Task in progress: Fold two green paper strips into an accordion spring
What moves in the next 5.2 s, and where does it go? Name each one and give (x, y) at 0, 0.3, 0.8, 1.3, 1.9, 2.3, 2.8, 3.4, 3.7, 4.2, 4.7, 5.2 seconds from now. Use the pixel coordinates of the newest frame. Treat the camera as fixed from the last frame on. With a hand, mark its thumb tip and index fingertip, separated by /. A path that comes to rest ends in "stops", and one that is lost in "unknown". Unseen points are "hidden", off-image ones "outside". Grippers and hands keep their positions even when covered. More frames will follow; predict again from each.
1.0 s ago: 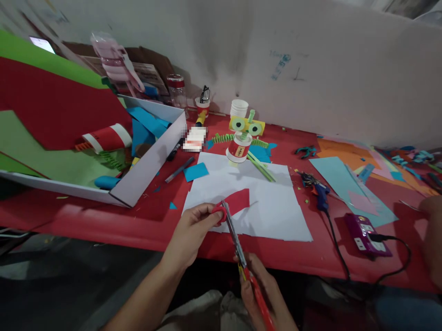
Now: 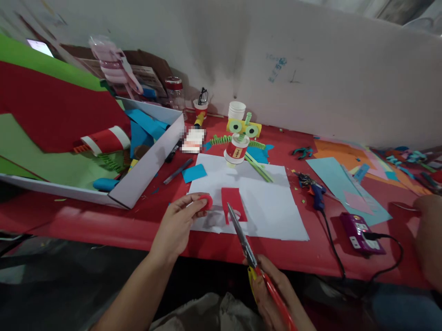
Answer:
scissors with red and yellow handles: (268, 248) (284, 243) (290, 203) (290, 199) stops
larger red paper circle: (205, 201) (208, 201) (233, 184) (225, 173) (236, 175) (230, 174) (229, 176) (231, 176) (230, 176) (229, 177) stops
blue hot glue gun: (315, 190) (315, 190) (315, 190) (315, 190) (315, 190) (315, 190) (316, 189) (296, 184) (276, 186) (266, 186) (265, 187) (261, 186)
left hand: (208, 200)/(207, 201) (214, 199)/(209, 203) (235, 182)/(235, 187) (228, 174)/(225, 173) (226, 172)/(225, 170) (228, 174)/(226, 176) (227, 175)/(227, 175) (232, 176)/(228, 177) (230, 176)/(228, 177) stops

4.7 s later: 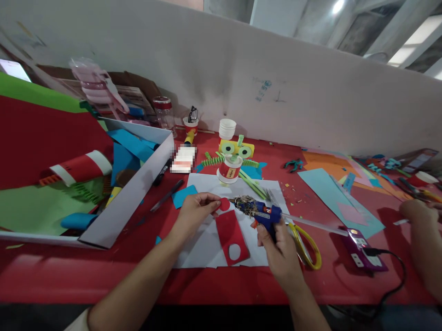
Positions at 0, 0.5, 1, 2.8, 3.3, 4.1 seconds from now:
larger red paper circle: (224, 204) (224, 205) (224, 204) (200, 182) (230, 206) (260, 130)
blue hot glue gun: (262, 212) (258, 212) (258, 213) (301, 197) (311, 204) (311, 204)
left hand: (222, 201)/(222, 201) (222, 202)/(222, 202) (223, 202)/(223, 203) (195, 183)/(195, 182) (226, 204)/(222, 195) unknown
right hand: (260, 226)/(258, 222) (256, 227)/(255, 219) (256, 229)/(255, 218) (305, 201)/(306, 210) (244, 220)/(232, 212) (267, 123)/(267, 128)

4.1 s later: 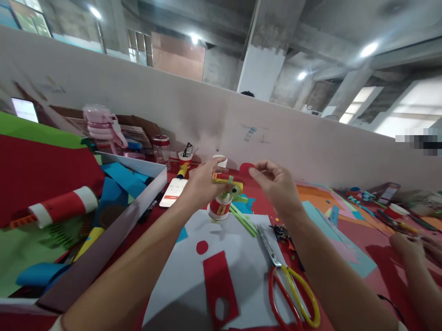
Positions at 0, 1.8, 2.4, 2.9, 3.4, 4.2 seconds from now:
larger red paper circle: (247, 171) (231, 173) (231, 174) (231, 174) (231, 174) (227, 168)
right hand: (250, 169)/(251, 172) (236, 175)/(235, 171) (275, 243)/(259, 249) unknown

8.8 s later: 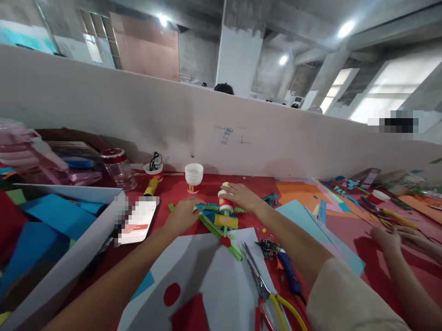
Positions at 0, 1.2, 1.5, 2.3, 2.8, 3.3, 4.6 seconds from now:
larger red paper circle: (225, 242) (211, 145) (194, 138) (122, 113) (188, 140) (194, 145) (189, 147)
paper cup robot: (226, 204) (209, 189) (188, 184) (145, 164) (186, 171) stops
stack of paper cups: (194, 177) (194, 177) (197, 175) (202, 173) (243, 179) (243, 179) (237, 179)
left hand: (200, 209)/(207, 206) (214, 205)/(204, 188) (194, 200)/(184, 184) (155, 178)/(145, 168) (190, 182)/(183, 172) (194, 182)/(189, 173) (193, 183)/(187, 174)
right hand: (231, 199)/(219, 198) (219, 207)/(212, 194) (241, 182)/(240, 187) (195, 179)/(204, 168) (236, 183)/(246, 175) (245, 183)/(249, 179) (236, 166)/(238, 168)

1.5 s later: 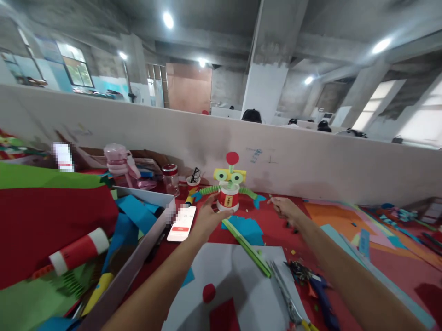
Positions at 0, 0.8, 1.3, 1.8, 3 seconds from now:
larger red paper circle: (232, 158) (187, 140) (224, 158) (228, 163) (225, 164)
paper cup robot: (229, 195) (198, 177) (222, 184) stops
stack of paper cups: (228, 188) (233, 187) (270, 196) (270, 196) (266, 195)
left hand: (233, 209)/(224, 194) (204, 188)/(196, 179) (225, 194)/(219, 185) stops
right hand: (271, 198)/(269, 203) (228, 192)/(236, 183) (264, 199)/(274, 192) (273, 200)/(277, 196) (267, 183)/(268, 185)

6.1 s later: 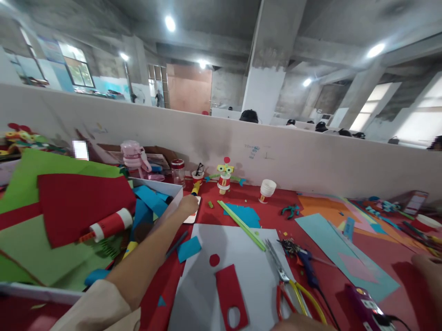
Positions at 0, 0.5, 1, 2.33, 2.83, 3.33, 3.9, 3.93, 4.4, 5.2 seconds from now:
red paper rectangle: (231, 296) (231, 296) (231, 296) (175, 278) (179, 275) hidden hidden hidden hidden (157, 289)
small red paper circle: (214, 260) (214, 260) (214, 260) (214, 260) (215, 260) (214, 260) (220, 219) (222, 218) hidden hidden
right hand: outside/(294, 317) outside outside/(236, 328) (181, 314)/(181, 271) (214, 266)/(211, 255) (216, 262)/(213, 255) (217, 223)/(215, 225) (218, 220)/(215, 222) (259, 278)/(253, 276) (304, 271)/(306, 261)

